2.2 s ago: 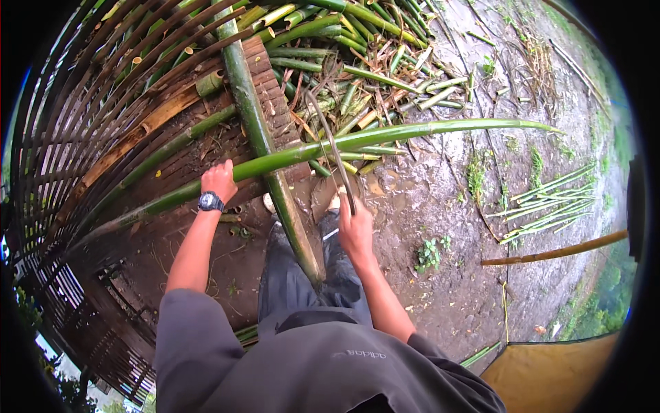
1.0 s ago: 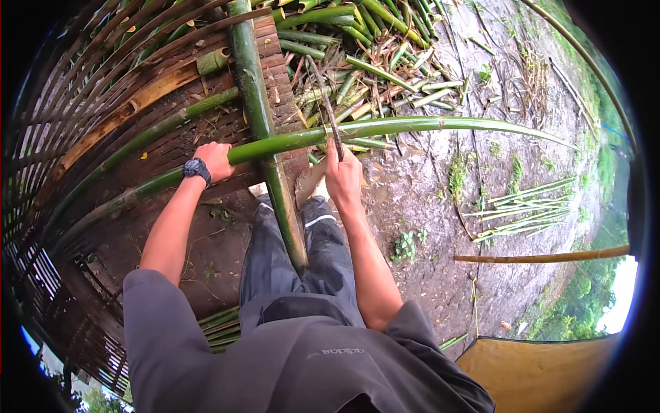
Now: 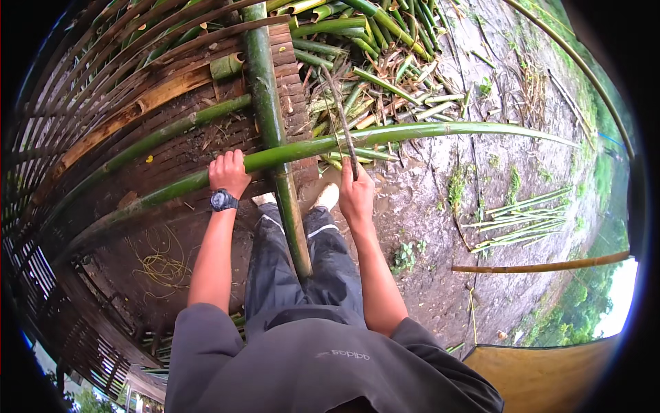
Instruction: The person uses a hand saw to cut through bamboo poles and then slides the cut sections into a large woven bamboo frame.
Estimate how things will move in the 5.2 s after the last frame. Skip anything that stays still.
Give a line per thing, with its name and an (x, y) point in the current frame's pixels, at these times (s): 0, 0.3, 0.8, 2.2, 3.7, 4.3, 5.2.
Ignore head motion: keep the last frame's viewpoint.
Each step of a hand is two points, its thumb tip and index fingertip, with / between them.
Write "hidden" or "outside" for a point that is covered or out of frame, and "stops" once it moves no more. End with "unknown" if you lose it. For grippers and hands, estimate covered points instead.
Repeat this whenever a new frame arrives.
metal bow saw: (340, 119) (338, 110) (357, 171) (356, 172) (338, 117) (338, 103) (337, 122)
left hand: (239, 163)/(237, 155) (244, 161)/(238, 153) (248, 164)/(239, 155) (246, 175)/(240, 166) (249, 162)/(241, 152) (249, 167)/(242, 150) (247, 160)/(237, 153)
right hand: (345, 158)/(343, 168) (344, 153)/(341, 160) (368, 224)/(365, 227) (367, 226)/(362, 236) (343, 159)/(344, 168) (344, 149)/(342, 160) (338, 144)/(339, 162)

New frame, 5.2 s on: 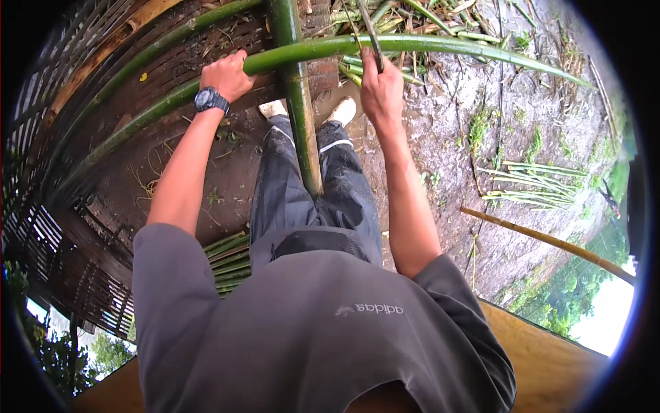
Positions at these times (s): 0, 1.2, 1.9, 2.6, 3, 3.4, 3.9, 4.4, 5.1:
metal bow saw: (367, 26) (398, 60) (378, 31) (376, 66) (383, 68) (368, 47) (384, 62) (356, 58) (221, 3)
long green bamboo pole: (278, 57) (288, 72) (291, 66) (281, 74) (282, 72) (273, 62) (270, 64) (206, 84) (170, 114)
left hand: (255, 66)/(243, 58) (253, 74)/(243, 65) (256, 70)/(246, 61) (249, 72)/(240, 62) (250, 73)/(239, 63) (250, 72)/(242, 60) (252, 76)/(242, 64) (247, 80)/(239, 62) (266, 78)/(263, 66)
right hand: (367, 49)/(365, 70) (404, 133)/(396, 159) (380, 89)/(380, 103) (385, 122)/(382, 134) (390, 132)/(385, 140) (372, 111)/(369, 119) (388, 123)/(382, 136) (360, 92)/(358, 111) (294, 37)/(301, 21)

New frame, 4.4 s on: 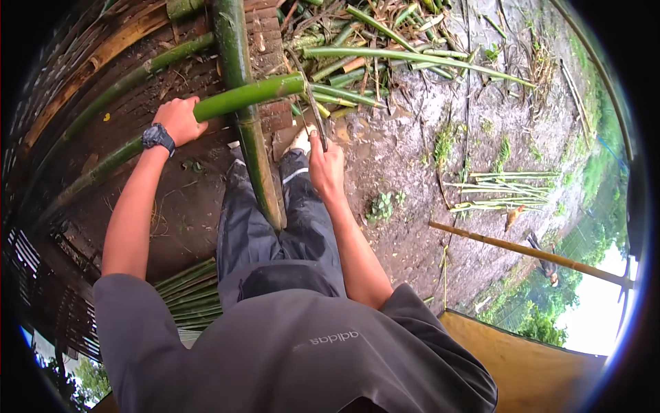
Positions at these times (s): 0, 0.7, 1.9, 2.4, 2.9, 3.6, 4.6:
metal bow saw: (309, 98) (175, 47) (163, 54) stops
long green bamboo pole: (170, 121) (135, 155) (170, 278) (180, 300) (184, 335) hidden hidden
green bamboo pole section: (418, 58) (418, 58) (418, 58) (418, 58) (418, 58) (418, 58) (457, 106)
left hand: (205, 124)/(198, 104) (223, 121)/(219, 109) (245, 208)/(246, 205) (200, 280)/(204, 277) (217, 305)/(218, 310) (254, 224)/(250, 214) (359, 139)/(355, 119)
right hand: (314, 133)/(314, 151) (247, 81)/(252, 65) (356, 129)/(350, 121) (219, 284)/(214, 267) (200, 215)/(200, 199) (338, 116)/(343, 120) (290, 168)/(282, 158)

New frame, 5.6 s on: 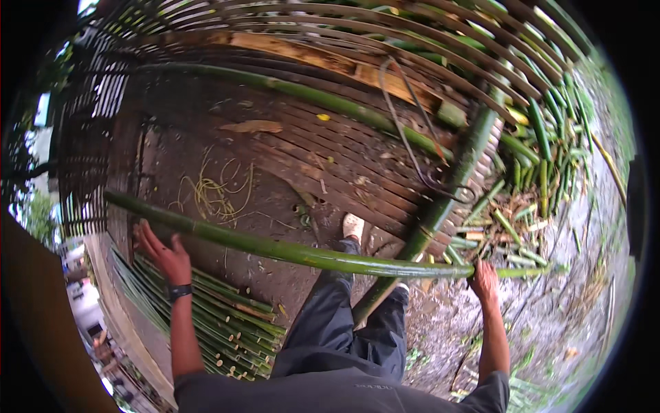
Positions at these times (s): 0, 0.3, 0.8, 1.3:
green bamboo pole section: (335, 261) (303, 219) (318, 177) (313, 158)
left hand: (183, 237)/(160, 217) (383, 293)/(375, 252) (257, 149)/(254, 148) (259, 139)/(255, 117)
right hand: (471, 272)/(476, 264) (378, 262)/(384, 230) (470, 309)/(484, 288) (396, 237)/(408, 231)

